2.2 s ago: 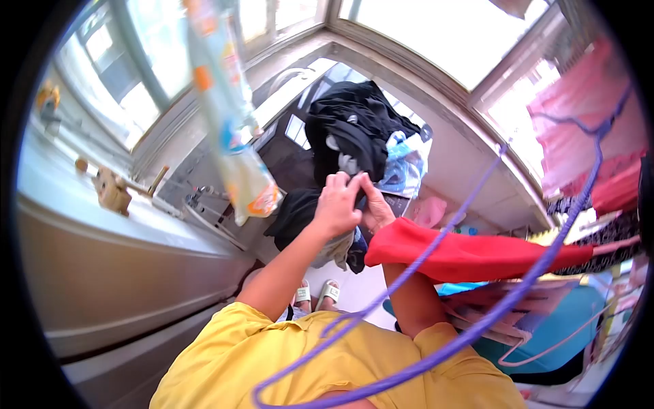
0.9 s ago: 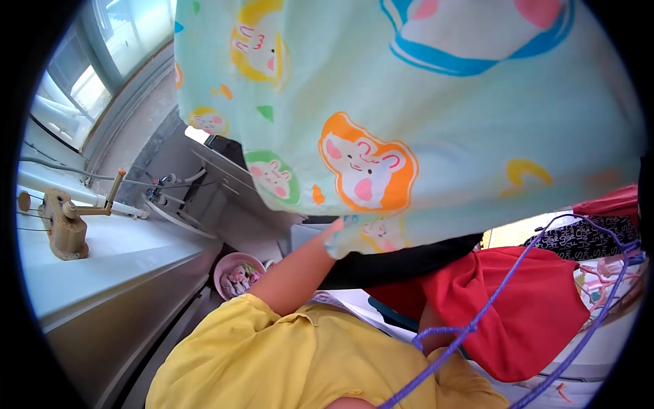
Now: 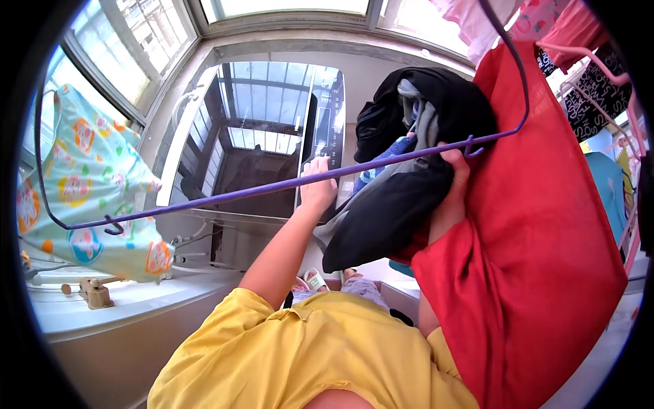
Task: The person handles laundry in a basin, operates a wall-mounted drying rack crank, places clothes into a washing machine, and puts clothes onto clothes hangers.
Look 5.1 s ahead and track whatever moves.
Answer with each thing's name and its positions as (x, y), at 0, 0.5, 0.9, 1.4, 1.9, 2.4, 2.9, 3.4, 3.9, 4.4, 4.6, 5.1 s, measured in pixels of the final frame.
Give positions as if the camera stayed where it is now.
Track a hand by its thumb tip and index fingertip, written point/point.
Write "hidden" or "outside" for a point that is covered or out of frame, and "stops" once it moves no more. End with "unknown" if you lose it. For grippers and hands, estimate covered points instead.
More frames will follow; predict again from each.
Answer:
bundle of dark clothes: (409, 164) (390, 137) (347, 162) (332, 153) (278, 82) (190, 94) (238, 66) (267, 116) (271, 148) stops
dark glass washing machine lid: (248, 138) (247, 135) (231, 156) (224, 121) (183, 72) (125, 87) (148, 113) stops
red long-sleeved shirt: (531, 245) (531, 245) (531, 245) (531, 245) (531, 245) (531, 245) (531, 245) (531, 245) (531, 245) (531, 245) (444, 197) (389, 281)
left hand: (326, 172)/(326, 159) (322, 153)/(305, 143) (295, 178)/(287, 170) (275, 151)/(285, 135) (180, 67)/(191, 52) (124, 96)/(126, 76) (207, 106)/(187, 78) (227, 139)/(208, 129) (258, 154)/(261, 159) (376, 297)/(389, 279) (330, 255)/(333, 246) (306, 283)/(297, 265)
right hand: (451, 148)/(422, 141) (412, 139)/(393, 139) (344, 146)/(333, 147) (320, 112)/(315, 116) (218, 63)/(215, 66) (135, 73)/(138, 71) (181, 41)/(174, 51) (236, 66)/(249, 74) (259, 107)/(259, 111) (299, 180)/(299, 182) (296, 213)/(293, 214) (294, 306)/(288, 285)

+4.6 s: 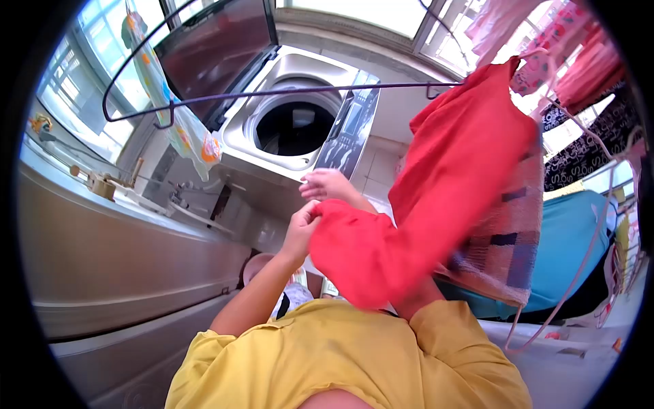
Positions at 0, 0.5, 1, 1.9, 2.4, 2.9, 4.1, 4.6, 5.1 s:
mint cartoon-print shorts: (174, 102) (174, 102) (174, 102) (174, 102) (174, 102) (206, 76) (250, 90) (266, 166) (253, 256)
purple clothes hanger: (286, 61) (286, 61) (286, 61) (286, 61) (286, 61) (322, 53) (322, 52) (262, 112) (224, 202)
pale pink clothes hanger: outside outside outside outside outside (128, 7) (192, 3) (210, 114) (190, 246)
red long-sleeved shirt: (445, 189) (395, 204) (386, 259) stops
left hand: (329, 215)/(335, 208) (302, 226)/(299, 208) (247, 244)/(254, 230) unknown
right hand: (308, 174)/(303, 176) (281, 255)/(281, 235) outside unknown

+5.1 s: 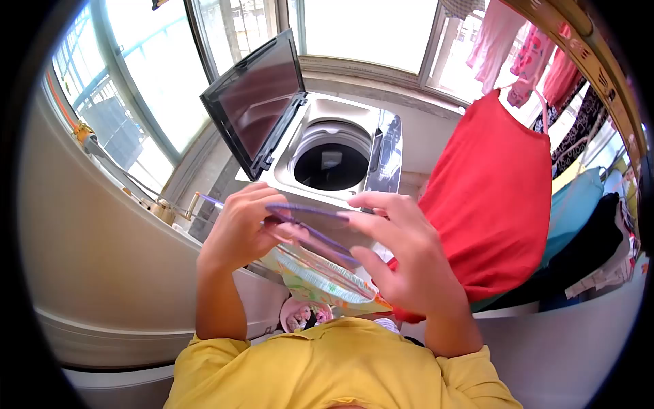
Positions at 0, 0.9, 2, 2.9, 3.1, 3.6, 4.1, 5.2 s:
mint cartoon-print shorts: (322, 278) outside hidden hidden hidden hidden hidden hidden
purple clothes hanger: (301, 225) (343, 363) outside outside outside outside hidden hidden
pale pink clothes hanger: (312, 245) outside hidden hidden hidden hidden hidden hidden
left hand: (300, 229)/(284, 216) outside unknown

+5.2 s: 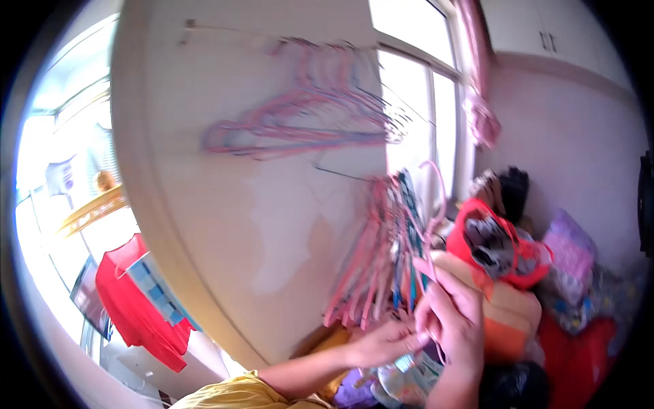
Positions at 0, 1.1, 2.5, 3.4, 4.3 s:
mint cartoon-print shorts: (404, 380) (309, 354) outside (121, 373) (132, 336)
pale pink clothes hanger: (431, 261) (225, 77) hidden hidden hidden
left hand: (423, 332)/(428, 343) (300, 102)/(328, 108) outside/(235, 405) (122, 376)/(122, 368) (128, 336)/(127, 333)
right hand: (432, 281)/(419, 260) (315, 62)/(305, 68) outside (125, 372)/(122, 350) (135, 329)/(134, 326)

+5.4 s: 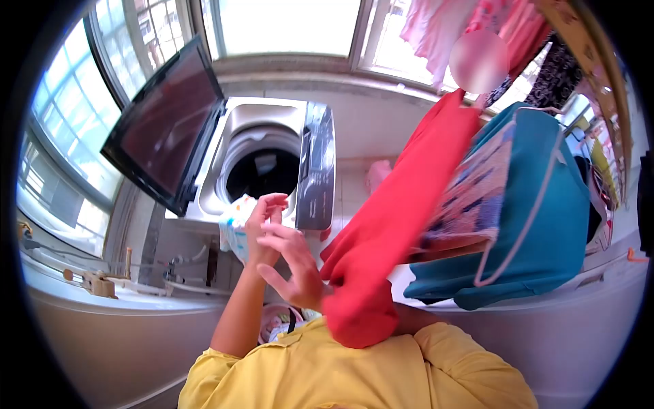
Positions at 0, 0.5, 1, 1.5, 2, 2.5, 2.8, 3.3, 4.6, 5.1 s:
red long-sleeved shirt: (399, 210) (399, 210) (431, 219) (395, 238) (405, 227) (365, 294) (335, 324) (325, 320) (350, 316) (328, 305)
pink clothes hanger: (478, 100) (478, 100) (478, 100) (465, 92) (477, 50) (469, 171) (413, 240) (399, 238) (368, 300) (399, 281)
left hand: (281, 204)/(283, 197) (554, 182)/(522, 129) (536, 205)/(531, 168) (506, 265)/(491, 232) (561, 125)/(542, 134) (445, 352)/(435, 340) (358, 406)/(353, 394) (332, 391)/(325, 367) (295, 282)/(296, 271) (279, 269)/(297, 273)
right hand: (263, 269)/(262, 235) (510, 406)/outside (603, 325)/(599, 344) (525, 233)/(542, 176) (524, 248)/(540, 200) (480, 265)/(517, 217) (454, 287)/(473, 224) (412, 247)/(407, 248) (375, 337)/(348, 315) (440, 344)/(408, 326)

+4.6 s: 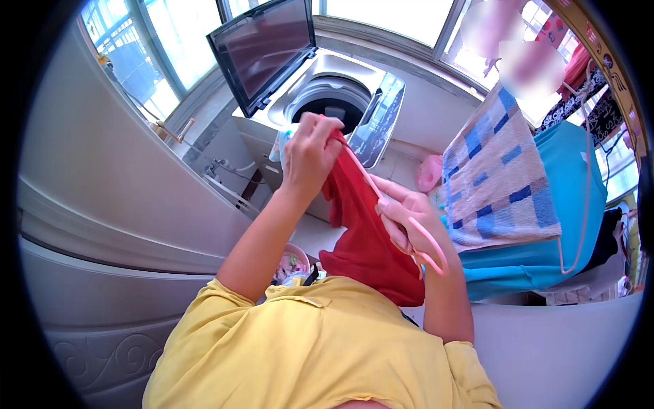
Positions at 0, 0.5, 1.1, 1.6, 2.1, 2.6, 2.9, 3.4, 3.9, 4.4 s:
red long-sleeved shirt: (363, 230) (347, 220) (322, 196) (332, 198) (335, 185) (313, 136) (317, 122) (308, 164) (303, 158) (303, 158)
pink clothes hanger: (386, 199) (417, 181) (422, 183) (361, 163) (343, 135) (335, 97) (337, 85) (349, 93) (354, 90) (436, 188)
left hand: (335, 137)/(340, 127) (325, 135)/(337, 144) (337, 119)/(347, 117) (330, 164)/(342, 143) (336, 153)/(337, 126) (306, 107)/(301, 95) (312, 88)/(306, 81) (323, 108)/(320, 102) (354, 92)/(359, 103) (447, 226)/(449, 231)
right hand: (382, 198)/(365, 179) (441, 212)/(415, 180) (391, 188)/(404, 171) (355, 156)/(352, 159) (326, 160)/(331, 144) (319, 79)/(323, 82) (321, 66)/(326, 70) (345, 71)/(344, 69) (362, 66)/(354, 75) (433, 218)/(445, 198)

